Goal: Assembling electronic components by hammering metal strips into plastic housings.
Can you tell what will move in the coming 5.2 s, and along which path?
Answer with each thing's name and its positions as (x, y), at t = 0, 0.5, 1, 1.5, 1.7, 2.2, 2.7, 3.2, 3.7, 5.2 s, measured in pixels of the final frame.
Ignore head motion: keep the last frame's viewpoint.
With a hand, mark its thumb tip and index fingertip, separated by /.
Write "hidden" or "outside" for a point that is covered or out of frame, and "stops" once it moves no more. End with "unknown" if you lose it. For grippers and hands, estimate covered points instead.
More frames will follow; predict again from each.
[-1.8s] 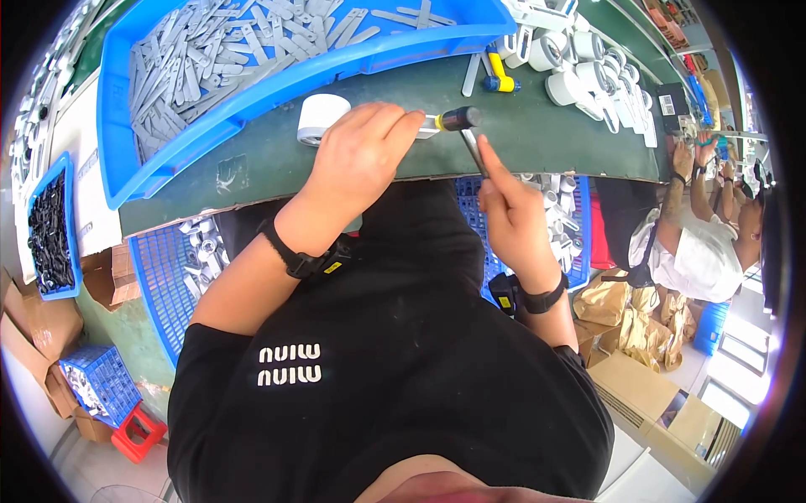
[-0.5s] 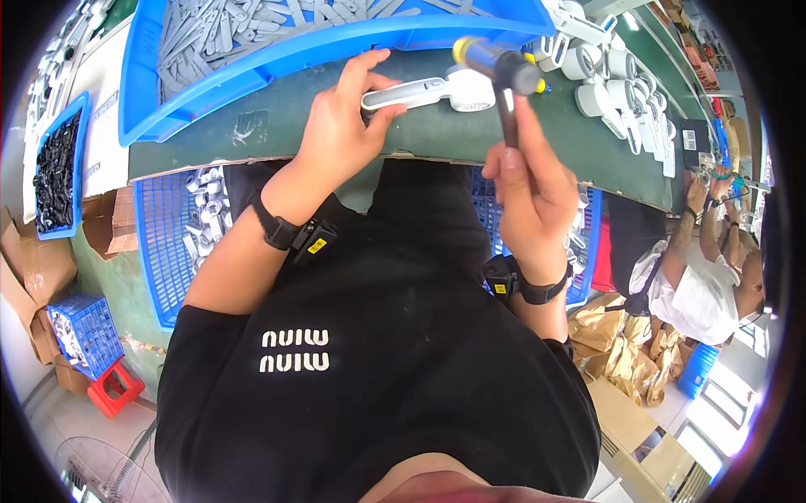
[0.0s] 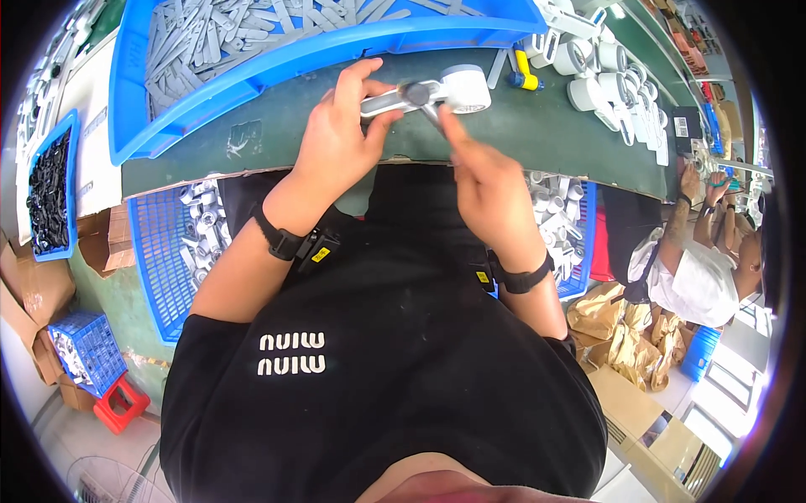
small mallet with yellow and black head: (428, 109) (467, 100) (522, 98) (497, 94) (477, 104) (524, 101) (584, 90) (485, 104) (467, 81) (430, 86)
white plastic handheld fan housing: (441, 93) (437, 97) (439, 100) (434, 100) (434, 102) (415, 115) (167, 250) (213, 282) hidden hidden
white plastic handheld fan housing: (592, 99) (592, 99) (592, 99) (592, 99) (592, 99) (592, 99) (576, 93) (472, 129) (414, 94) (501, 98)
white plastic handheld fan housing: hidden hidden hidden hidden hidden hidden hidden hidden (196, 248) (335, 106)
left hand: (395, 112)/(382, 66) (394, 113)/(401, 70) (395, 115)/(401, 75) (398, 115)/(376, 53) (400, 116)/(379, 56) (368, 145)/(365, 116) (162, 253)/(157, 250) (226, 290)/(218, 290) (189, 269)/(198, 268) (376, 137)/(371, 122)
right hand: (468, 156)/(457, 106) (508, 150)/(517, 104) (507, 158)/(509, 110) (504, 156)/(511, 104) (477, 166)/(470, 117) (522, 146)/(534, 108) (569, 102)/(595, 91) (465, 143)/(487, 105) (457, 110)/(460, 71) (399, 134)/(406, 110)

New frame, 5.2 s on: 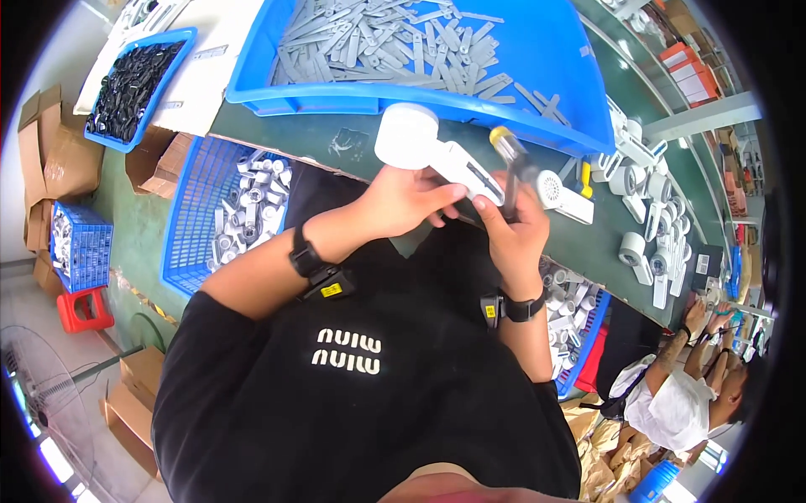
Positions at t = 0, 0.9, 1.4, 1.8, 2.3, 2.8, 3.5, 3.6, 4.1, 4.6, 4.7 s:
small mallet with yellow and black head: (514, 170) (511, 171) (520, 181) (521, 178) (519, 184) (516, 181) (522, 185) (521, 185) (520, 181) stops
white plastic handheld fan housing: (437, 153) (437, 186) (440, 195) stops
left hand: (460, 192)/(458, 178) (386, 10)/(380, 10) (373, 31)/(376, 28) (396, 50)/(380, 38) (412, 21)/(407, 21) (448, 39)/(454, 31) (457, 77)/(453, 73) (453, 105)/(436, 108) (448, 53)/(426, 61) (446, 73)/(403, 83) (439, 56)/(401, 62)
right hand: (476, 198)/(488, 181) (478, 209)/(489, 190) (485, 215)/(495, 194) stops

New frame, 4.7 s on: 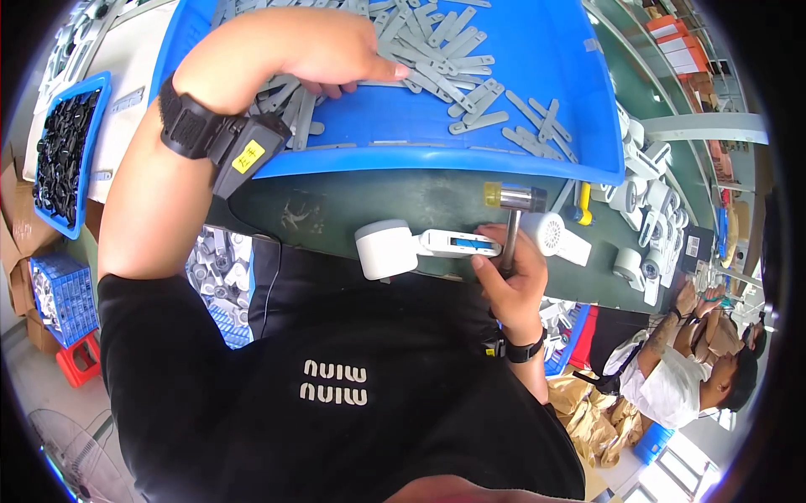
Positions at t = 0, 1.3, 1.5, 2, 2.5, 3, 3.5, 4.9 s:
white plastic handheld fan housing: (419, 245) (422, 242) (422, 239) (417, 242) (413, 245) (411, 232) (411, 235) (433, 239)
large blue tray of gray strips: (393, 73) (386, 34) (393, 44) (371, 78) (384, 82) stops
flat gray strip: hidden hidden hidden hidden hidden hidden (348, 68) (457, 241)
left hand: (408, 70)/(357, 77) (174, 56)/(201, 23) (153, 69)/(181, 38) (221, 201)/(239, 176) (254, 200)/(255, 177) (308, 28)/(294, 23) (350, 79)/(346, 70) (432, 249)/(431, 239)
right hand: (476, 257)/(483, 232) (477, 253)/(484, 228) (477, 254)/(483, 229) (472, 260)/(481, 238) (467, 261)/(476, 240) (464, 254)/(477, 235) (471, 257)/(485, 235) (490, 245)/(485, 238)

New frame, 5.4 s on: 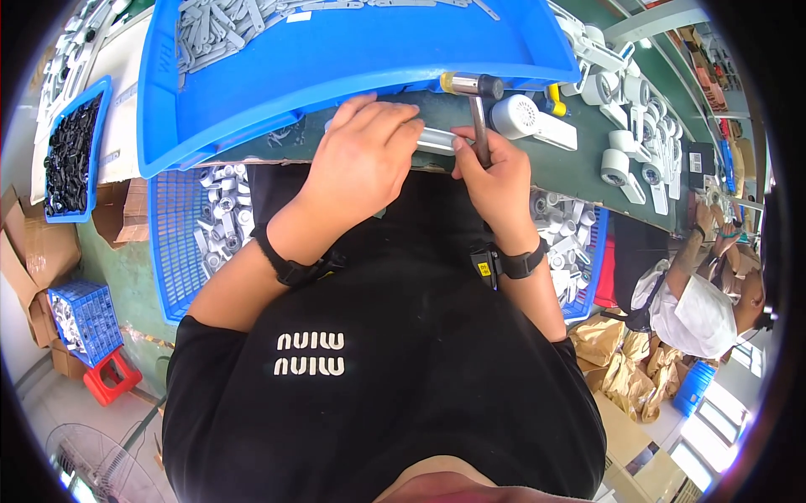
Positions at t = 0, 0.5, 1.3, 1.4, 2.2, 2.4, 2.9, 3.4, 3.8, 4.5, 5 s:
small mallet with yellow and black head: (476, 104) (475, 107) (516, 150) (480, 149) (515, 159) (505, 160) (455, 93) (493, 97) (542, 170) (538, 148) (431, 155)
white plastic handheld fan housing: (413, 136) (384, 133) (392, 134) (389, 133) (417, 135) (410, 135) (415, 148) (437, 130) (441, 128) (440, 128) (434, 129)
flat gray strip: (433, 137) (439, 136) (444, 139) (440, 140) (424, 170) (421, 178) (387, 155) (410, 138) (412, 138) (402, 141) (399, 140)
left hand: (409, 143)/(415, 129) (417, 150)/(440, 138) (417, 145)/(436, 134) (414, 144)/(435, 131) (435, 190)/(444, 153) (434, 205)/(431, 135) (358, 170)/(384, 127) (395, 153)/(403, 127) (400, 149)/(397, 122) (401, 149)/(390, 104) (404, 151)/(371, 90)
right hand: (457, 142)/(454, 136) (459, 144)/(457, 133) (508, 199)/(503, 160) (500, 196)/(491, 156) (514, 201)/(520, 164) (508, 201)/(513, 162) (485, 138)/(471, 96) (508, 154)/(505, 104) (524, 207)/(531, 171) (511, 194)/(516, 153) (479, 199)/(450, 155)

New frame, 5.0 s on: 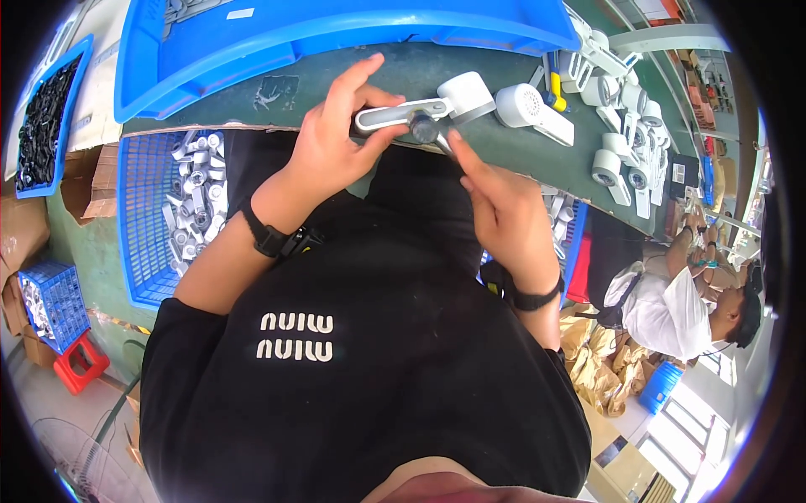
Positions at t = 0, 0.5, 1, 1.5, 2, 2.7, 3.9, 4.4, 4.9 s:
small mallet with yellow and black head: (432, 133) (469, 159) (435, 121) (541, 119) (593, 122) (477, 71) (484, 77) (502, 83) (545, 95)
white plastic handheld fan housing: (534, 113) (534, 113) (534, 113) (534, 113) (537, 114) (403, 95) (404, 96) (410, 97) (444, 97)
white plastic handheld fan housing: (440, 107) (445, 108) (441, 105) (428, 106) (170, 203) (187, 244) hidden hidden hidden
flat gray strip: (401, 114) (405, 116) (394, 116) (387, 116) (161, 220) hidden hidden hidden hidden
flat gray strip: hidden hidden hidden hidden hidden hidden hidden outside (501, 91)
left hand: (402, 127)/(378, 58) (402, 127)/(378, 55) (407, 130)/(381, 69) (382, 132)/(368, 75) (143, 216)/(148, 205) (202, 243)/(198, 251) outside outside (493, 116)/(452, 88)
right hand: (477, 185)/(454, 135) (466, 195)/(470, 148) (467, 176)/(458, 124) (508, 165)/(523, 130) (563, 152)/(577, 130) (484, 110)/(472, 108) (461, 127)/(462, 105) (465, 129)/(484, 107) (493, 123)/(478, 116)

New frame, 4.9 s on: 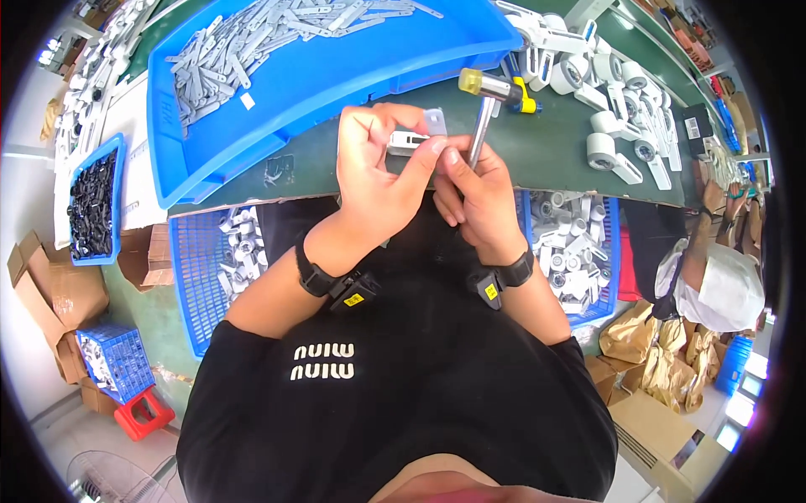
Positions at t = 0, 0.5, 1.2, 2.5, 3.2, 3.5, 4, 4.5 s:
small mallet with yellow and black head: (486, 106) (472, 98) (461, 104) (540, 143) (503, 114) (449, 104) (455, 109) (463, 108)
white plastic handheld fan housing: (403, 142) (395, 144) (397, 142) (387, 142) stops
flat gray strip: (433, 122) (428, 141) (426, 143) (442, 144) (440, 143) (441, 142) (443, 147) (449, 148)
left hand: (438, 146)/(388, 137) (412, 152)/(395, 134) (410, 148)/(396, 138) (415, 151)/(414, 148) (420, 152)/(412, 141) (420, 146)/(415, 132) (420, 149)/(430, 131) (427, 154)/(439, 144)
right hand: (446, 150)/(434, 149) (462, 141)/(461, 144) (453, 143)/(456, 138) (525, 190)/(532, 150) (478, 164)/(491, 129) (444, 156)/(449, 133) (448, 158)/(453, 144) (448, 158)/(455, 143)

